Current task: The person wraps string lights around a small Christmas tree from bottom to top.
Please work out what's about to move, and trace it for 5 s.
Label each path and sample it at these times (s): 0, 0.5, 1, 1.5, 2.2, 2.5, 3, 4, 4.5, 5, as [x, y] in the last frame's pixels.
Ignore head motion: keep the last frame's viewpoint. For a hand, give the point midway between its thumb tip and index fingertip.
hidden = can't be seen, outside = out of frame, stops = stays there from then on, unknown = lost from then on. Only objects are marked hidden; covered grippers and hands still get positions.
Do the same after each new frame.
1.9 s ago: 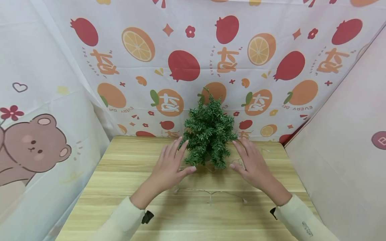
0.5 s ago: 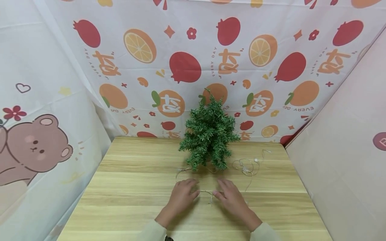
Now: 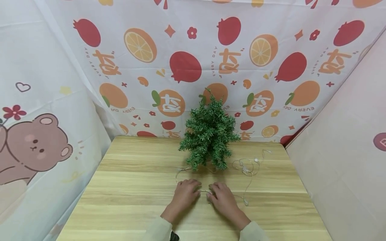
white string lights: [235, 194] [235, 195] [209, 192] [210, 190] [218, 186] [219, 184] [223, 179] [224, 170] [229, 164] [232, 159]
left hand: [190, 189] [190, 193] [187, 195] [183, 193] [178, 194] [174, 189] [172, 179] [170, 163] [175, 158] [181, 155]
right hand: [198, 191] [199, 197] [200, 196] [204, 194] [213, 184] [217, 184] [222, 182] [224, 174] [232, 169] [240, 164]

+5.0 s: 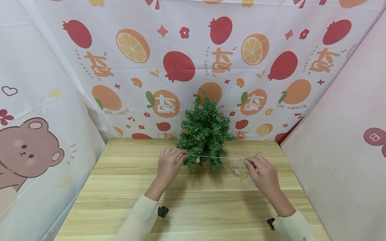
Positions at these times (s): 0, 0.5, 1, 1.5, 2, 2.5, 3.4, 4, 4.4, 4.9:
white string lights: [228, 158] [230, 155] [233, 155] [235, 154] [239, 154] [243, 157] [247, 160] [249, 166] [254, 167] [256, 167]
left hand: [177, 156] [180, 153] [183, 157] [196, 160] [222, 159] [236, 153] [238, 154] [234, 150] [235, 149] [236, 147]
right hand: [236, 163] [240, 159] [242, 156] [241, 155] [240, 156] [239, 156] [244, 160] [263, 168] [275, 173] [284, 174]

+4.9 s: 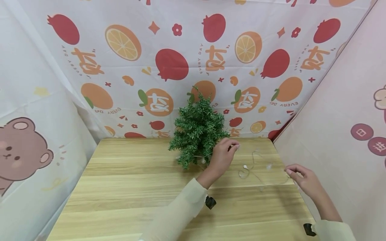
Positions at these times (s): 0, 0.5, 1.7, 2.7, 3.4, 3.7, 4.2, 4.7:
white string lights: [250, 165] [259, 161] [264, 156] [260, 145] [258, 143] [259, 143] [260, 130] [257, 125]
left hand: [230, 145] [231, 142] [236, 147] [255, 140] [249, 137] [248, 135] [242, 126] [239, 114]
right hand: [277, 171] [290, 170] [284, 140] [257, 137] [252, 141] [256, 141] [260, 143] [259, 147]

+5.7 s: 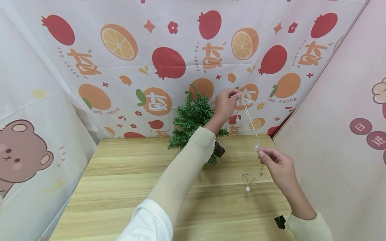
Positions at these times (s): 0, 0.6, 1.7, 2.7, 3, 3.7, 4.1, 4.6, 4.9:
white string lights: [247, 112] [241, 110] [225, 104] [219, 102] [217, 101] [200, 107] [194, 107] [193, 104] [187, 109]
left hand: [232, 93] [224, 77] [204, 59] [188, 63] [186, 64] [174, 69] [166, 76] [169, 69] [166, 76]
right hand: [249, 154] [243, 157] [234, 159] [241, 154] [241, 154] [214, 153] [204, 150] [203, 141] [193, 149]

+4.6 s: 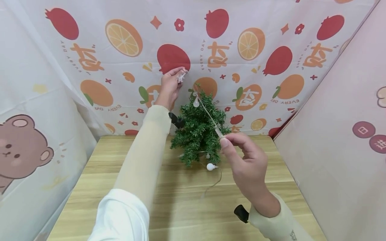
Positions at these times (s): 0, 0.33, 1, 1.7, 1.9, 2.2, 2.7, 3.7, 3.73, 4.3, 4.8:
white string lights: [198, 103] [193, 109] [185, 129] [184, 148] [186, 151] [192, 153] [208, 154] [218, 158] [218, 158] [223, 155] [235, 154]
left hand: [173, 67] [170, 74] [164, 95] [160, 113] [161, 118] [162, 123] [164, 130] [168, 136] [169, 136] [215, 142] [234, 146]
right hand: [211, 142] [200, 149] [191, 171] [196, 191] [202, 191] [216, 187] [245, 170] [252, 155] [251, 155] [237, 152] [235, 149]

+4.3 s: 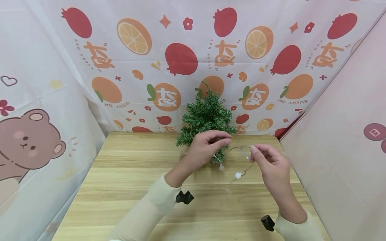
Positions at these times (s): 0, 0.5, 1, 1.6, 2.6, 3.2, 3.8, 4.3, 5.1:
white string lights: [228, 153] [240, 152] [246, 140] [244, 128] [241, 118] [239, 116] [232, 113] [222, 104] [212, 93]
left hand: [220, 140] [240, 145] [235, 138] [235, 117] [231, 95] [230, 86] [228, 79] [219, 77] [197, 74]
right hand: [242, 150] [241, 147] [237, 150] [236, 157] [236, 160] [232, 158] [219, 145] [205, 123] [176, 107]

